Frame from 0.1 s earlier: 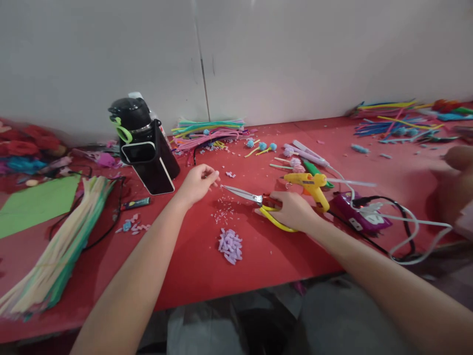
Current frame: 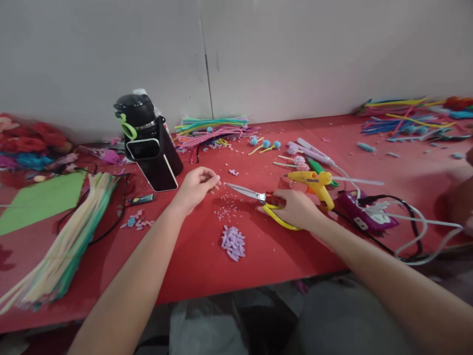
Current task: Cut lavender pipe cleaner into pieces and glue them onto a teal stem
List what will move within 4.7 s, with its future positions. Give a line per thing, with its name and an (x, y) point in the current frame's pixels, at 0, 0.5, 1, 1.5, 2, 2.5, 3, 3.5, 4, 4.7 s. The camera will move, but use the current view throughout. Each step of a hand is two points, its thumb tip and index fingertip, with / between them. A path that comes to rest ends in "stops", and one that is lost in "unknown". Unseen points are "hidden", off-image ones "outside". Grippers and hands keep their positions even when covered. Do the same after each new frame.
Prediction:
left hand: (220, 177)/(216, 178) (224, 185)/(223, 190) (225, 183)/(225, 192) (227, 184)/(225, 193) (226, 184)/(224, 193) (227, 186)/(225, 193) (226, 185)/(226, 192) (227, 185)/(226, 192) (224, 183)/(222, 194) (227, 185)/(222, 196)

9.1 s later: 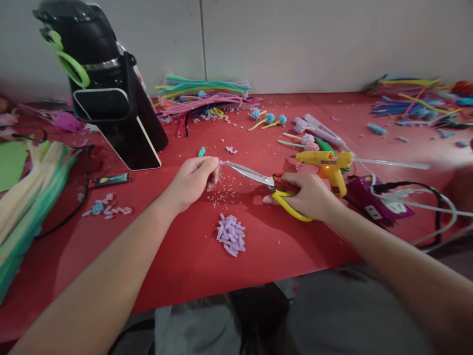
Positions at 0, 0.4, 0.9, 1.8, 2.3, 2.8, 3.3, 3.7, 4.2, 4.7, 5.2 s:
left hand: (219, 161)/(212, 180) (220, 161)/(213, 180) (220, 161)/(213, 177) (222, 163)/(215, 178) (223, 163)/(218, 179) (223, 163)/(220, 178) (223, 163)/(220, 178) (223, 162)/(219, 173) stops

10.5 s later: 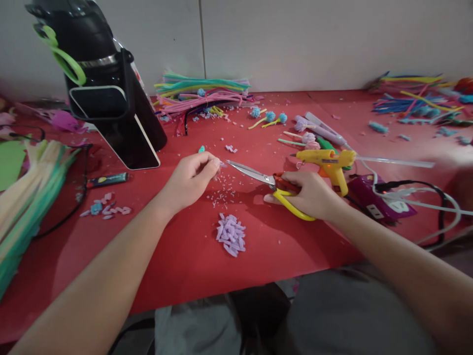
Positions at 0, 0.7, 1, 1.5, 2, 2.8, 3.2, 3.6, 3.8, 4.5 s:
yellow and red handled scissors: (274, 181) (273, 183) (272, 181) (273, 183) (272, 179) (279, 184) (279, 186) (278, 186) (278, 187) (285, 182)
short lavender pipe cleaner piece: (222, 164) (223, 164) (223, 165) (224, 207) hidden hidden hidden hidden hidden hidden
short lavender pipe cleaner piece: hidden hidden hidden hidden hidden hidden hidden (225, 145) (225, 142) (207, 162)
left hand: (219, 161)/(215, 178) (222, 161)/(217, 179) (221, 162)/(218, 178) (226, 199)/(216, 207) (214, 170)/(194, 185) (221, 142)/(221, 144) (222, 143)/(221, 146) (225, 144)/(223, 148) (223, 140)/(222, 144) (206, 161)/(213, 164)
right hand: (262, 199)/(294, 193) (261, 200)/(293, 194) (261, 197)/(295, 193) (264, 196)/(289, 193) (276, 185)/(287, 187) (285, 192)/(291, 192) (285, 194)/(291, 196) (285, 195)/(292, 196) (285, 195)/(290, 195) (275, 196)/(300, 198)

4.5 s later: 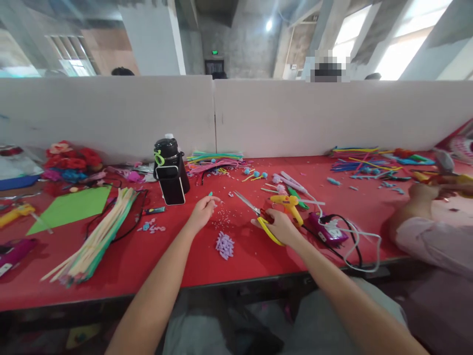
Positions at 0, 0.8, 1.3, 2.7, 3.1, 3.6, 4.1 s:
short lavender pipe cleaner piece: (217, 200) (225, 202) (232, 200) stops
left hand: (217, 200)/(221, 202) (226, 201)/(225, 208) (231, 200)/(229, 208) stops

